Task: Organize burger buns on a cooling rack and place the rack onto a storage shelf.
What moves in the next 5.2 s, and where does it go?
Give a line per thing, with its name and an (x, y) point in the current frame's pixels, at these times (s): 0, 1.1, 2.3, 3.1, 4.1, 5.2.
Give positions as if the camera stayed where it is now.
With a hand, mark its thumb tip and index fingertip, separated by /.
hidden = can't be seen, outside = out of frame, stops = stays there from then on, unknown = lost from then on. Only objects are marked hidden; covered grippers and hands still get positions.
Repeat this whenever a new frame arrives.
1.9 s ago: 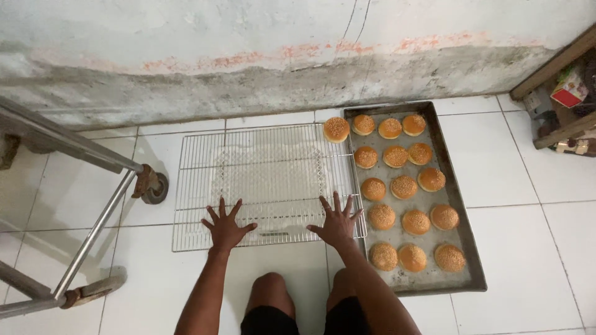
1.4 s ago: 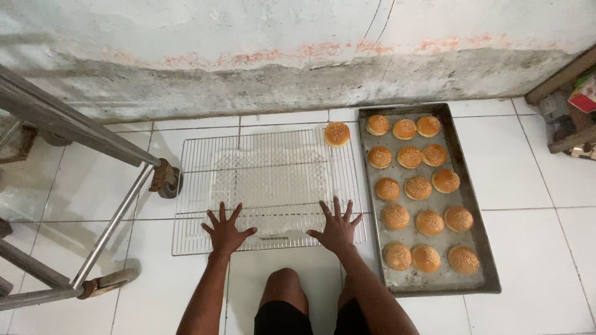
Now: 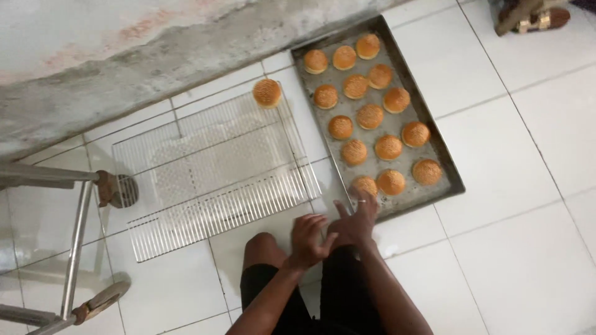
sesame burger bun: (363, 188) (367, 190) (359, 169) (278, 121) (277, 119) (272, 117)
left hand: (333, 231)/(325, 218) (353, 201)/(360, 176) (357, 190)/(348, 155) (290, 141)/(265, 118) (289, 138)/(266, 116) (307, 152)/(282, 130)
right hand: (335, 204)/(352, 186) (360, 205)/(383, 194) (359, 191)/(376, 169) (287, 142)/(292, 114) (287, 140)/(291, 111) (306, 157)/(321, 126)

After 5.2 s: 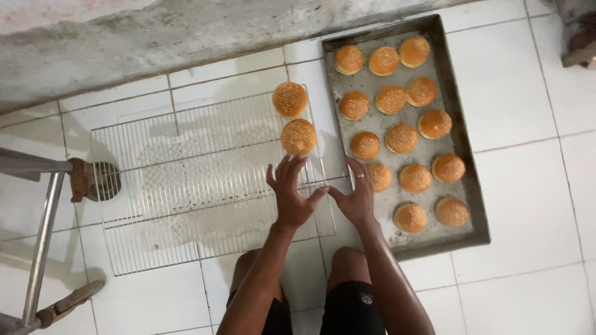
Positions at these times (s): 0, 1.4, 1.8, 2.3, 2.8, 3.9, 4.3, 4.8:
sesame burger bun: (410, 218) (410, 217) (412, 216) (419, 221) (355, 196) (296, 172) stops
left hand: (328, 187)/(303, 157) (399, 235)/(400, 202) (401, 233)/(405, 203) (401, 236)/(410, 207) (346, 217)/(340, 184) (300, 191)/(283, 164) stops
right hand: (325, 188)/(348, 157) (398, 233)/(431, 211) (397, 229)/(430, 213) (399, 233)/(436, 218) (346, 211)/(379, 184) (296, 189)/(311, 157) (296, 190)/(312, 157) (297, 192)/(316, 156)

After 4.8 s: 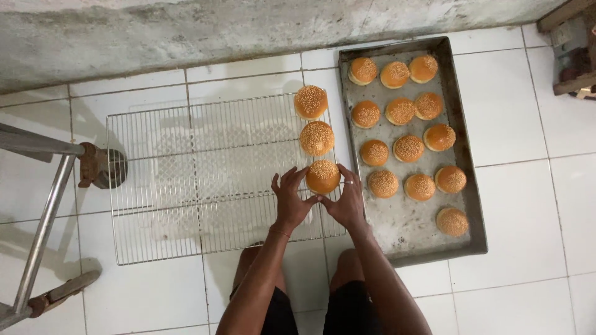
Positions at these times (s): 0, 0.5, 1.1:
left hand: (323, 200)/(309, 169) (334, 213)/(313, 179) (388, 246)/(382, 216)
right hand: (318, 197)/(340, 165) (332, 208)/(361, 178) (375, 234)/(411, 213)

